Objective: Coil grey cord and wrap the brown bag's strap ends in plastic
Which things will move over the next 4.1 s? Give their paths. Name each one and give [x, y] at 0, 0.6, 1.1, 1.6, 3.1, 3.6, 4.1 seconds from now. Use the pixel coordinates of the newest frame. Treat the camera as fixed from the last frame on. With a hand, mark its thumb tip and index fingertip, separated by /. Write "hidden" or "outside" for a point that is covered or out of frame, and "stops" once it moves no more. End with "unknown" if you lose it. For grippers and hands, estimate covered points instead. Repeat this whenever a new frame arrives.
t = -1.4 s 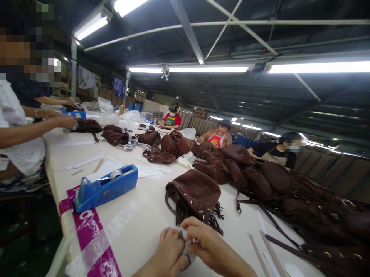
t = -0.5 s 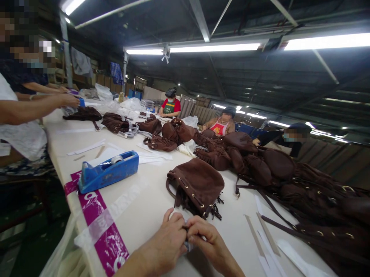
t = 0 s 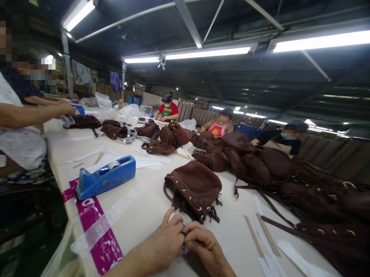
coiled grey cord: [182, 231] [182, 229] [184, 232] [184, 229] [187, 229] [188, 225] [191, 229]
left hand: [186, 250]/[185, 246] [185, 251]/[186, 244] [185, 252]/[185, 245] [181, 248]/[184, 246] [186, 237]/[190, 237] [187, 234]/[188, 234] unknown
right hand: [187, 243]/[185, 248] [188, 240]/[186, 243] [188, 236]/[184, 238] [190, 234]/[187, 239] [191, 230]/[190, 236] [193, 228]/[192, 232] [197, 228]/[195, 235]

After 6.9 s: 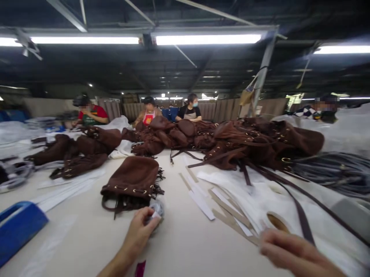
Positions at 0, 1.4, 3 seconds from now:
left hand: [158, 214]/[155, 219] [155, 213]/[154, 220] [157, 222]/[155, 224]
right hand: [229, 240]/[232, 246] [165, 225]/[168, 217] [160, 219]/[164, 227]

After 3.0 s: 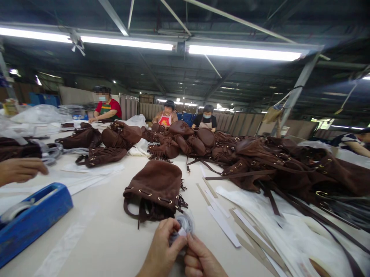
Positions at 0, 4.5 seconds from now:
coiled grey cord: [183, 226] [192, 181]
brown fringed bag with strap: [155, 189] [141, 217]
right hand: [191, 234]/[189, 243] outside

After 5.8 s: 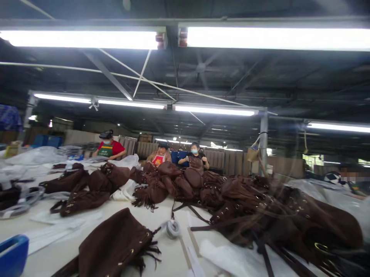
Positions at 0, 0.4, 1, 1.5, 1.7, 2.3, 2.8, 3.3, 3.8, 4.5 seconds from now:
brown fringed bag with strap: [116, 245] [106, 259] [107, 261] [109, 259] [109, 258] [108, 257] [109, 255] [109, 257] [109, 257] [112, 256]
right hand: [166, 266]/[161, 268] outside outside outside outside outside outside outside outside outside

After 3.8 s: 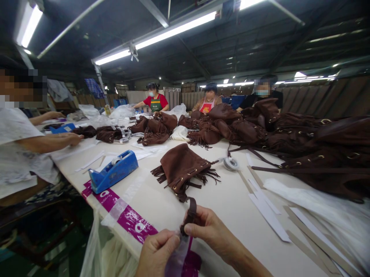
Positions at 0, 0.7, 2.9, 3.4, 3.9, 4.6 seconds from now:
translucent plastic wrap piece: [179, 254] [185, 260] [214, 249] [208, 256] [224, 254] [224, 255]
left hand: [182, 236]/[184, 249] [184, 236]/[193, 240] [207, 220]/[214, 231] [206, 213]/[207, 220] [210, 216]/[215, 225] [214, 242]/[214, 242]
right hand: [184, 230]/[186, 225] [188, 228]/[189, 232] [214, 236]/[221, 248] [211, 257]/[214, 241] [219, 234]/[219, 223] [221, 235]/[217, 220]

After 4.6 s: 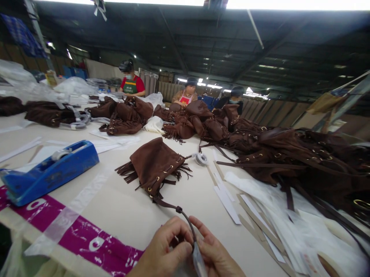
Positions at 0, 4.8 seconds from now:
translucent plastic wrap piece: [198, 261] [160, 226]
left hand: [190, 251]/[189, 251] [151, 204]/[156, 212]
right hand: [195, 239]/[190, 219] [168, 217]/[167, 222]

